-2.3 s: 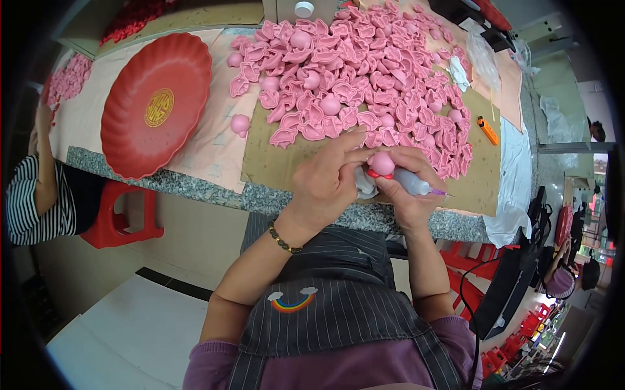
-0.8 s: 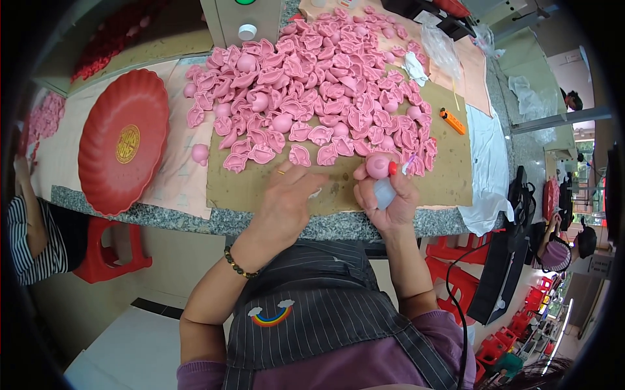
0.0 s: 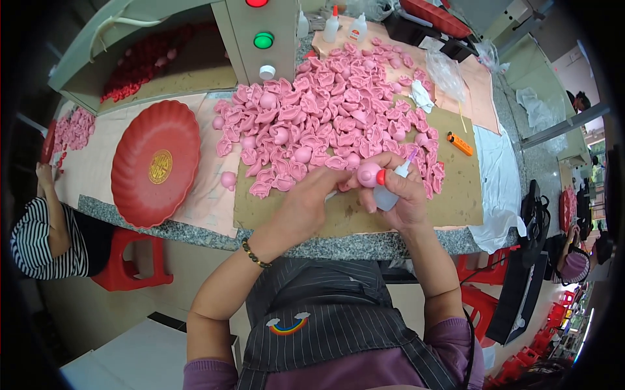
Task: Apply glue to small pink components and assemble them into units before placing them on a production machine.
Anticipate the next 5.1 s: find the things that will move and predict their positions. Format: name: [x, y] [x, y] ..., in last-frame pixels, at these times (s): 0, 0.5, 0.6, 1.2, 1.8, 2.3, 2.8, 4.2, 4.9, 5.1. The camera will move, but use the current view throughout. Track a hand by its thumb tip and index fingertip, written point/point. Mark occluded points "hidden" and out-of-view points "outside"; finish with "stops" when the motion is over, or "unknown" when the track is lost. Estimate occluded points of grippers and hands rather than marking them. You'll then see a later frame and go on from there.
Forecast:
pink ball with red base: [370, 175] [367, 156] [394, 141] [360, 160] [351, 166] [354, 166] [340, 149] [357, 179] [345, 157] [337, 149]
glue bottle with purple nozzle: [390, 190] [391, 173] [408, 163] [372, 185] [389, 178] [397, 175] [323, 242] [393, 159] [401, 167] [397, 181]
crumpled white tissue: [330, 195] [355, 168] [379, 153] [319, 231] [319, 231] [319, 231] [310, 230] [367, 149] [376, 158] [365, 169]
left hand: [330, 195]/[347, 173] [292, 151]/[345, 131] [267, 155]/[331, 130] [368, 175]/[365, 147] [352, 174]/[355, 149] [356, 173]/[357, 151] [347, 160]/[338, 141] [364, 184]/[358, 168] [355, 165]/[350, 145] [349, 156]/[342, 137]
right hand: [394, 172]/[368, 165] [375, 162]/[370, 147] [403, 143]/[397, 133] [379, 152]/[358, 153] [359, 172]/[364, 158] [371, 167]/[371, 161] [329, 247]/[318, 227] [368, 151]/[367, 155] [377, 153]/[375, 153] [371, 165]/[372, 163]

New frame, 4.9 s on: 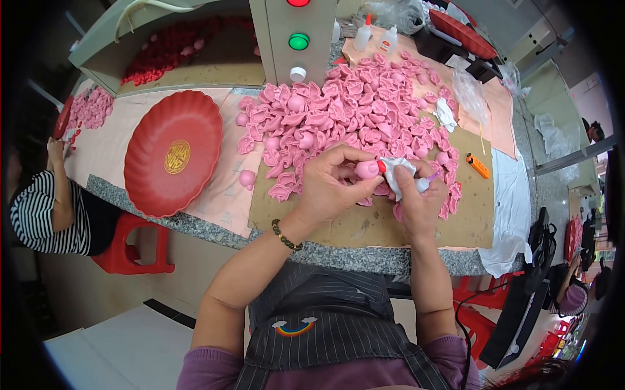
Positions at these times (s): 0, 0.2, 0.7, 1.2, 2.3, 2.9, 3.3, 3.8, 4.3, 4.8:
pink ball with red base: [368, 170] [361, 161] [323, 131] [336, 136] [372, 166] [150, 54] [129, 36] outside outside outside
glue bottle with purple nozzle: [421, 184] [416, 198] [359, 227] [384, 209] [401, 179] [348, 250] [343, 239] stops
crumpled white tissue: [396, 173] [385, 183] [335, 216] [355, 212] stops
left hand: [377, 178]/[374, 157] [372, 169]/[367, 149] [322, 130]/[331, 107] [338, 140]/[340, 119] [368, 174]/[373, 158] [169, 57]/[178, 31] [143, 37]/[158, 12] outside outside outside
right hand: [399, 169]/[397, 168] [392, 179]/[394, 177] [339, 223]/[344, 209] [365, 195]/[360, 188] [371, 174]/[379, 158] [331, 244]/[316, 243] [325, 240]/[314, 238] [322, 244]/[312, 239] stops

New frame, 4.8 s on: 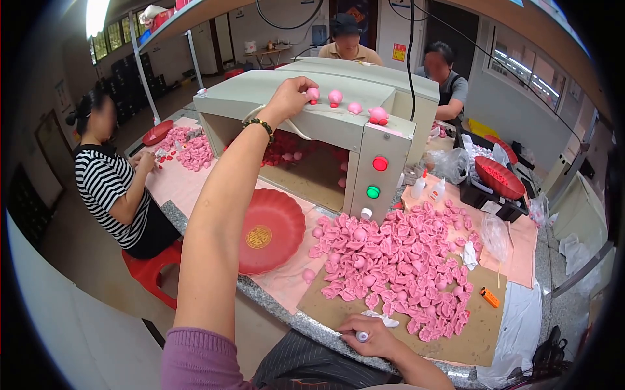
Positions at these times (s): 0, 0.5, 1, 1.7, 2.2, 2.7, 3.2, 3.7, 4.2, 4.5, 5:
pink ball with red base: [378, 115] [378, 115] [378, 115] [399, 149] [404, 235] [416, 271] [416, 282] [438, 277] [423, 294] [307, 248] [283, 224]
glue bottle with purple nozzle: [362, 336] [362, 336] [361, 336] [359, 337] [376, 330] [441, 296] [435, 295] [456, 291] [436, 308] [314, 254] [442, 292]
left hand: [313, 94]/[314, 89] [300, 88]/[302, 76] [342, 92]/[348, 85] [397, 155]/[410, 138] [394, 228]/[413, 223] [411, 272]/[420, 257] [412, 285]/[420, 272] [395, 259]/[404, 251] [410, 259]/[413, 249] [409, 253]/[410, 238] [399, 250]/[405, 234]
right hand: [346, 336]/[340, 330] [345, 336]/[340, 331] [345, 337]/[342, 331] [345, 339]/[341, 333] [353, 336]/[349, 329] [423, 284]/[431, 272] [415, 289]/[423, 272] [440, 278]/[443, 268] [424, 291]/[429, 280] [303, 256]/[303, 239] [425, 276]/[431, 268]

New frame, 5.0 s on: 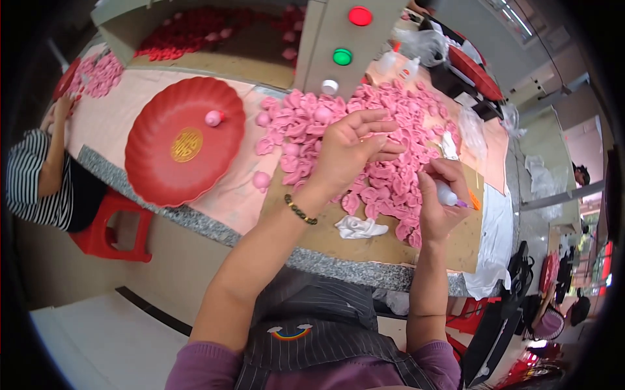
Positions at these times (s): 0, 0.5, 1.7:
glue bottle with purple nozzle: [446, 195] [432, 194] [358, 232]
crumpled white tissue: [360, 228] [360, 228] [345, 226]
left hand: [386, 135]/[389, 114] [397, 155]/[403, 134] [257, 180]/[260, 169]
right hand: [423, 173]/[432, 163] [413, 173]/[426, 159] [359, 232]/[355, 220]

